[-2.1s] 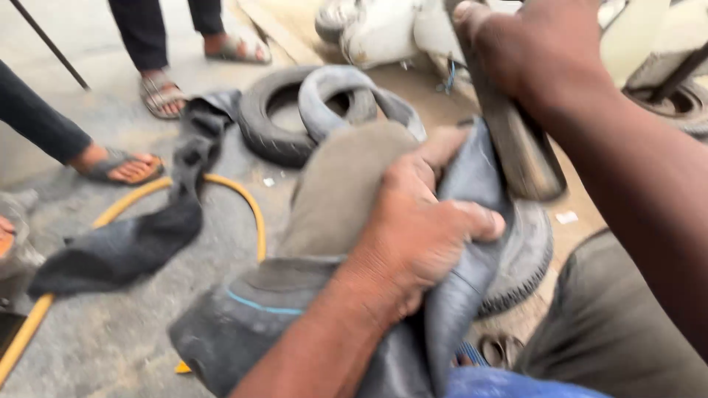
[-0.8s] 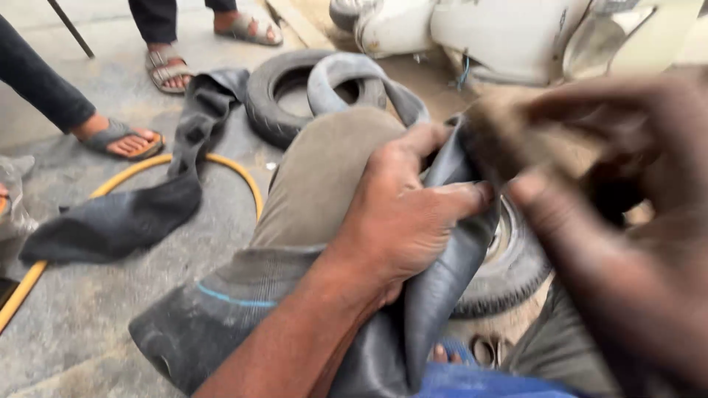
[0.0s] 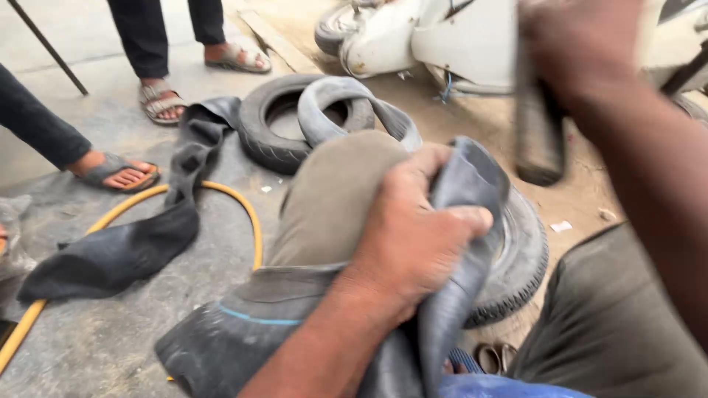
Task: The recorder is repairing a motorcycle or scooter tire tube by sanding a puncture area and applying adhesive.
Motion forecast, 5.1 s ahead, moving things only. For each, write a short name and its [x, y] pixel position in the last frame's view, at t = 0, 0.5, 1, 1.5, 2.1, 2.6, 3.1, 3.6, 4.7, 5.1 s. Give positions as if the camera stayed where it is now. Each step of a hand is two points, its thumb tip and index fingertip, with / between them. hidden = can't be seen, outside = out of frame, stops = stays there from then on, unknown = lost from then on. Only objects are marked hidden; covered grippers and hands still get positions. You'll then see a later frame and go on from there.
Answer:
gray inner tube with blue stripe: [451, 293] [447, 287] [444, 291] [445, 288] [435, 288] [436, 293] [431, 288] [431, 289] [432, 281] [425, 289]
long sanding block: [537, 99] [560, 115] [581, 133] [590, 130] [518, 198] [517, 225] [515, 202] [522, 213] [509, 171] [507, 212]
left hand: [485, 216]/[485, 171] [482, 212]/[485, 178] [480, 218]/[483, 186] [486, 217]/[491, 184] [467, 209]/[477, 178] [468, 213]/[479, 183] [464, 205]/[470, 174] [471, 210]/[482, 172] [478, 211]/[492, 169] [468, 217]/[475, 155]
right hand: [527, 17]/[562, 9] [542, 37]/[559, 36] [557, 14]/[570, 44] [568, 32]/outside [525, 153]/[556, 111] [508, 168]/[540, 121] [525, 145]/[524, 104] [497, 158]/[531, 121] [469, 72]/[493, 20] [495, 120]/[536, 86]

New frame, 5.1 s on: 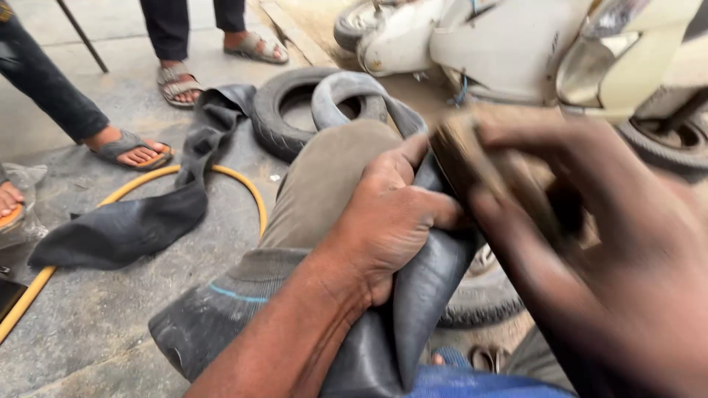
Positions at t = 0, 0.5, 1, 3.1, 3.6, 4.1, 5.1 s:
gray inner tube with blue stripe: [423, 285] [429, 291] [429, 291] [505, 205] stops
long sanding block: [509, 210] [503, 196] [514, 187] hidden hidden hidden hidden
red and yellow adhesive tube: [176, 344] [176, 344] [176, 344] [176, 344] [176, 329] [174, 252] [595, 64]
left hand: [469, 212]/[481, 151] [480, 219]/[489, 157] [476, 217]/[490, 166] [205, 379]/[185, 394] [179, 340]/[155, 345] [178, 252]/[167, 244] [614, 107]/[515, 22]
right hand: [503, 117]/[547, 84] [485, 120]/[530, 65] [480, 137]/[517, 79] unknown

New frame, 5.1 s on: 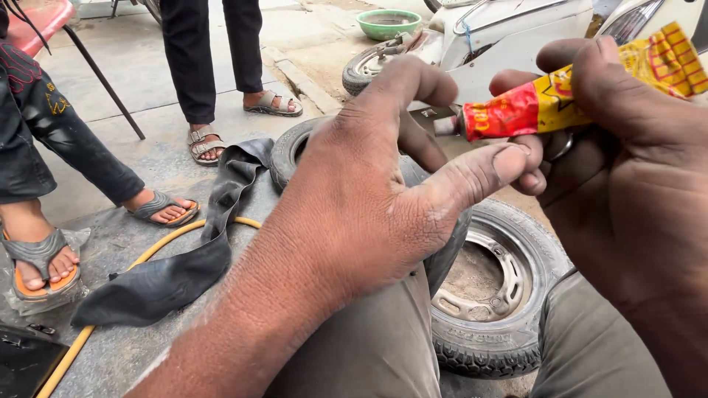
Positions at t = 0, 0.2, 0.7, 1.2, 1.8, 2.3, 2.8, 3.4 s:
red and yellow adhesive tube: [564, 99] [535, 114] [505, 127] [492, 136] [487, 139] [490, 135] [494, 137] [505, 140]
left hand: [510, 156]/[445, 99] [463, 126]/[443, 114] [463, 130]/[443, 97] [479, 132]/[448, 94] [478, 135]/[444, 98] [489, 146]/[450, 86] [483, 142]/[444, 80] [468, 117]/[443, 114]
right hand: [611, 53]/[555, 61] [604, 57]/[535, 85] [569, 91]/[519, 120] [551, 111]/[511, 130] [546, 113]/[499, 134] [547, 113]/[503, 134] [536, 117]/[504, 134] [548, 117]/[512, 130]

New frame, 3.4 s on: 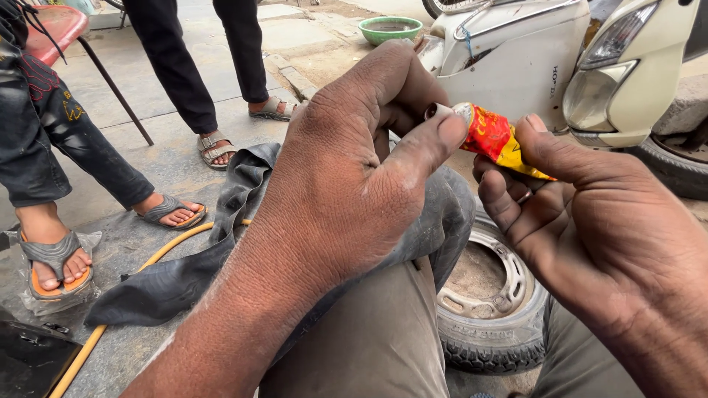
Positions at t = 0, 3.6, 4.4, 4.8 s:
gray inner tube with blue stripe: [440, 221] [364, 288] [367, 295] [368, 296]
red and yellow adhesive tube: [498, 138] hidden [360, 145] [443, 236]
left hand: [459, 116]/[436, 113] [363, 242]/[368, 200] [366, 249]/[374, 205] [363, 248]/[371, 203]

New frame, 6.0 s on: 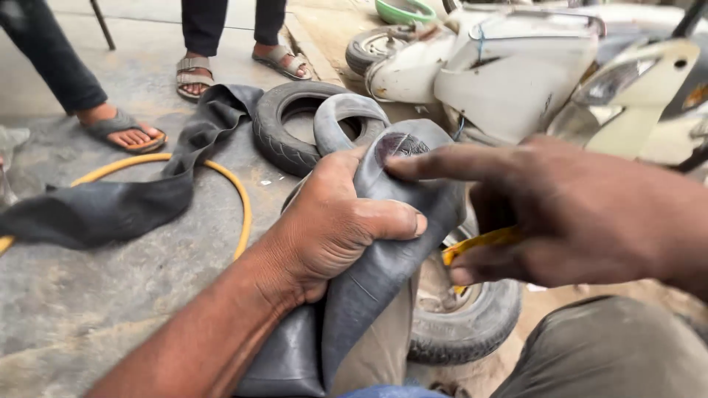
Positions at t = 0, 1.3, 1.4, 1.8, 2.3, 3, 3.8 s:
gray inner tube with blue stripe: [371, 276] [309, 196] stops
red and yellow adhesive tube: [478, 245] [555, 312] [564, 291] [550, 285] [543, 286] [539, 288] [558, 272]
left hand: [413, 219]/[424, 175] [455, 139]/[391, 114] [529, 228]/[493, 211] [500, 322]/[488, 316] [526, 311]/[505, 303] [529, 319]/[498, 294] [485, 304]/[484, 295]
right hand: [454, 269]/[404, 155] [588, 237]/[538, 250] [616, 225]/[562, 244] [611, 252]/[561, 261] [593, 246]/[547, 260] [577, 242]/[536, 263] [579, 239]/[555, 249]

